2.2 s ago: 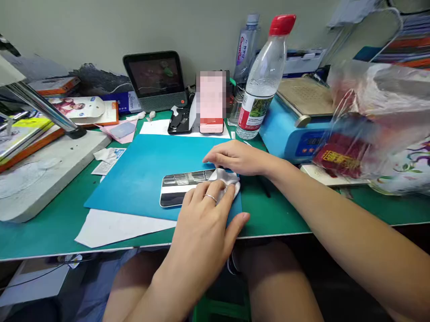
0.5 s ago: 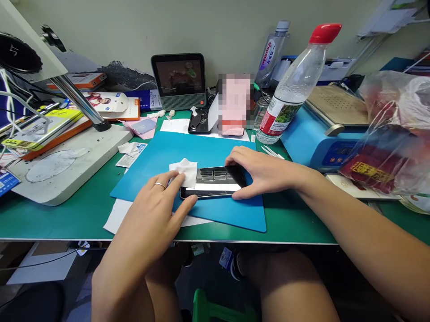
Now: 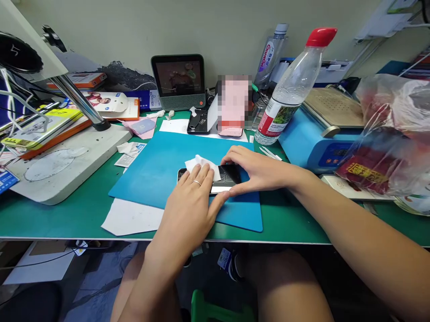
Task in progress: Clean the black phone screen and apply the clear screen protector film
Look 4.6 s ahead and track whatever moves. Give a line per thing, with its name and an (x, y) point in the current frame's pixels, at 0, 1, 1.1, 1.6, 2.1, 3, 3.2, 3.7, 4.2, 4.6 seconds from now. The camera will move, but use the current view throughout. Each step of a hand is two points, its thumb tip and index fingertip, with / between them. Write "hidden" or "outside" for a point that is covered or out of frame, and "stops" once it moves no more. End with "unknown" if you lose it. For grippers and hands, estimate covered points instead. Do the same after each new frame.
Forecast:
white cleaning cloth: (202, 169) (186, 181) (190, 182) (218, 178) (230, 178) (178, 170) (177, 169) (176, 171) (182, 172) (209, 169)
left hand: (226, 190)/(214, 168) (203, 213)/(199, 186) (208, 212)/(203, 187) (244, 209)/(230, 181) (268, 221)/(242, 181) (190, 191)/(182, 175) (187, 183)/(183, 173) (185, 190)/(183, 181) (199, 195)/(190, 180) (230, 188)/(221, 171)
right hand: (227, 196)/(220, 166) (237, 152)/(221, 166) (238, 152)/(221, 165) (240, 149)/(221, 164) (244, 147)/(220, 163) stops

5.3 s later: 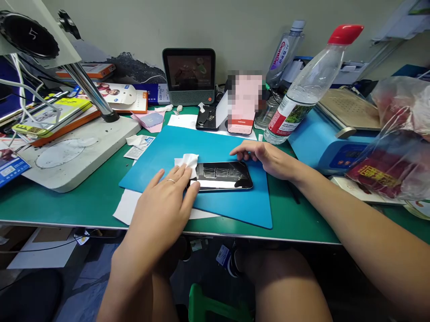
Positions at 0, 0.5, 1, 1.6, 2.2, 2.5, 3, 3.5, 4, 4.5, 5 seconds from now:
white cleaning cloth: (187, 165) (226, 173) (204, 178) (242, 178) (193, 167) (232, 168) (202, 167) (184, 162) (181, 155) stops
left hand: (197, 181)/(195, 169) (253, 205)/(235, 176) (222, 211)/(213, 182) (283, 222)/(248, 182) (213, 187)/(203, 169) (269, 195)/(243, 170) (220, 190)/(211, 169) (185, 173)/(185, 180) (199, 186)/(190, 155) (194, 188)/(190, 152) (195, 188)/(193, 154)
right hand: (260, 142)/(230, 157) (258, 145)/(228, 159) (261, 143)/(229, 157) (257, 145)/(230, 160) (241, 196)/(224, 154) (274, 142)/(228, 140) (238, 193)/(223, 156) (237, 168)/(224, 161) (204, 178)/(203, 165) (197, 161)/(189, 165) (188, 159)/(192, 167)

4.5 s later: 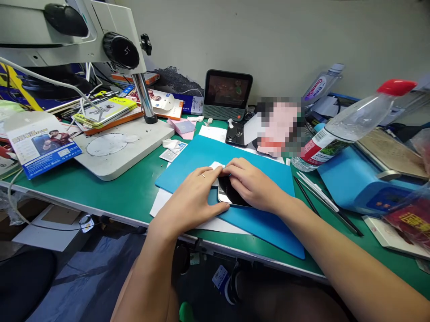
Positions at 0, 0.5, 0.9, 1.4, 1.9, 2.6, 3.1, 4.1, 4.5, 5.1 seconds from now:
white cleaning cloth: (216, 167) (214, 169) (214, 170) (214, 171) (219, 172) (225, 173) (225, 173) (222, 172) (221, 173) (210, 175)
clear screen protector: hidden hidden hidden hidden hidden (243, 189) (246, 183) (245, 171) stops
left hand: (225, 202)/(224, 166) (225, 202)/(227, 169) (225, 203)/(226, 166) (224, 202)/(229, 164) (225, 202)/(223, 166) (232, 188)/(226, 175) (226, 174)/(223, 161) (223, 182)/(220, 168) (223, 185)/(219, 164) (207, 176)/(216, 163)
right hand: (230, 176)/(219, 178) (222, 172)/(223, 181) (221, 173)/(223, 180) (222, 172)/(225, 179) (219, 182)/(222, 181) (285, 188)/(260, 186) (301, 172)/(260, 170) (288, 162)/(272, 174) (280, 162)/(270, 174) (280, 154)/(266, 162)

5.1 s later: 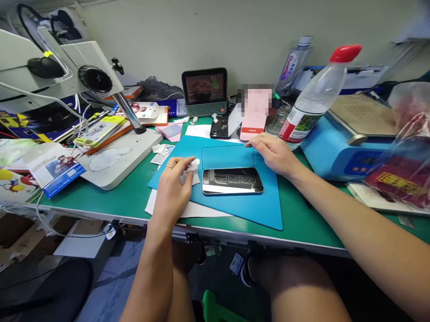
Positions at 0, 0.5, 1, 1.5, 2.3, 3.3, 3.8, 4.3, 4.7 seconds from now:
white cleaning cloth: (193, 170) (220, 187) (214, 182) (228, 176) (209, 182) (205, 181) (258, 171) (209, 182) (250, 175)
left hand: (189, 171)/(196, 159) (214, 180)/(218, 172) (224, 191)/(209, 173) (256, 211)/(234, 177) (226, 212)/(213, 181) (240, 216)/(210, 181) (302, 204)/(264, 173) (234, 215)/(217, 184) (284, 208)/(259, 179)
right hand: (252, 139)/(245, 149) (248, 144)/(240, 146) (252, 144)/(240, 147) (254, 146)/(239, 151) (247, 156)/(239, 157) (246, 151)/(240, 154) (287, 137)/(249, 150) (280, 137)/(247, 151) (276, 138)/(247, 150)

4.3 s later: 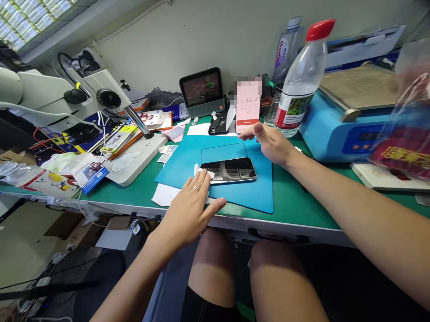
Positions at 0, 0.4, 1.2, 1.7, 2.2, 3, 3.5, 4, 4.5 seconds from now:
white cleaning cloth: (203, 173) (240, 163) (204, 171) (244, 158) (202, 170) (235, 167) (200, 172) (199, 175) (223, 162)
left hand: (225, 199)/(213, 174) (271, 190)/(252, 166) (223, 190)/(210, 170) (293, 188)/(257, 163) (226, 196)/(212, 170) (276, 191)/(246, 167) (229, 191)/(208, 170) (228, 195)/(210, 172) (265, 188)/(237, 163)
right hand: (257, 122)/(238, 141) (255, 124)/(239, 140) (261, 122)/(242, 141) (255, 121)/(239, 140) (242, 129)/(239, 132) (245, 136)/(241, 126) (241, 143)/(237, 143) (239, 163)/(247, 155) (253, 150)/(249, 163)

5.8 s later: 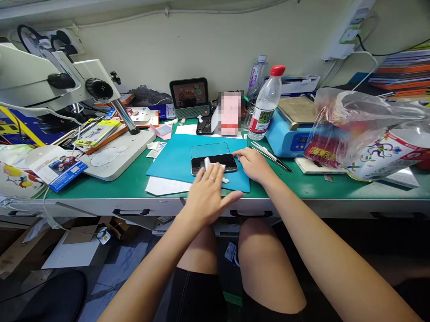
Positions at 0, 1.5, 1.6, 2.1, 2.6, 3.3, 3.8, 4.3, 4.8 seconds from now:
white cleaning cloth: (214, 168) (197, 157) (210, 156) (221, 170) (188, 173) (182, 172) stops
left hand: (241, 190)/(223, 166) (236, 170)/(211, 154) (251, 172)/(223, 152) (250, 199)/(230, 166) (195, 181)/(191, 167) (193, 147)/(195, 140) (199, 142)/(200, 146) (203, 136)/(201, 142) (203, 146)/(211, 150)
right hand: (241, 156)/(230, 155) (241, 156)/(231, 155) (241, 156)/(231, 155) (241, 156)/(232, 155) (240, 150)/(233, 148) (221, 134)/(226, 144) (219, 132)/(224, 142) (227, 134)/(225, 145) (228, 143)/(226, 149)

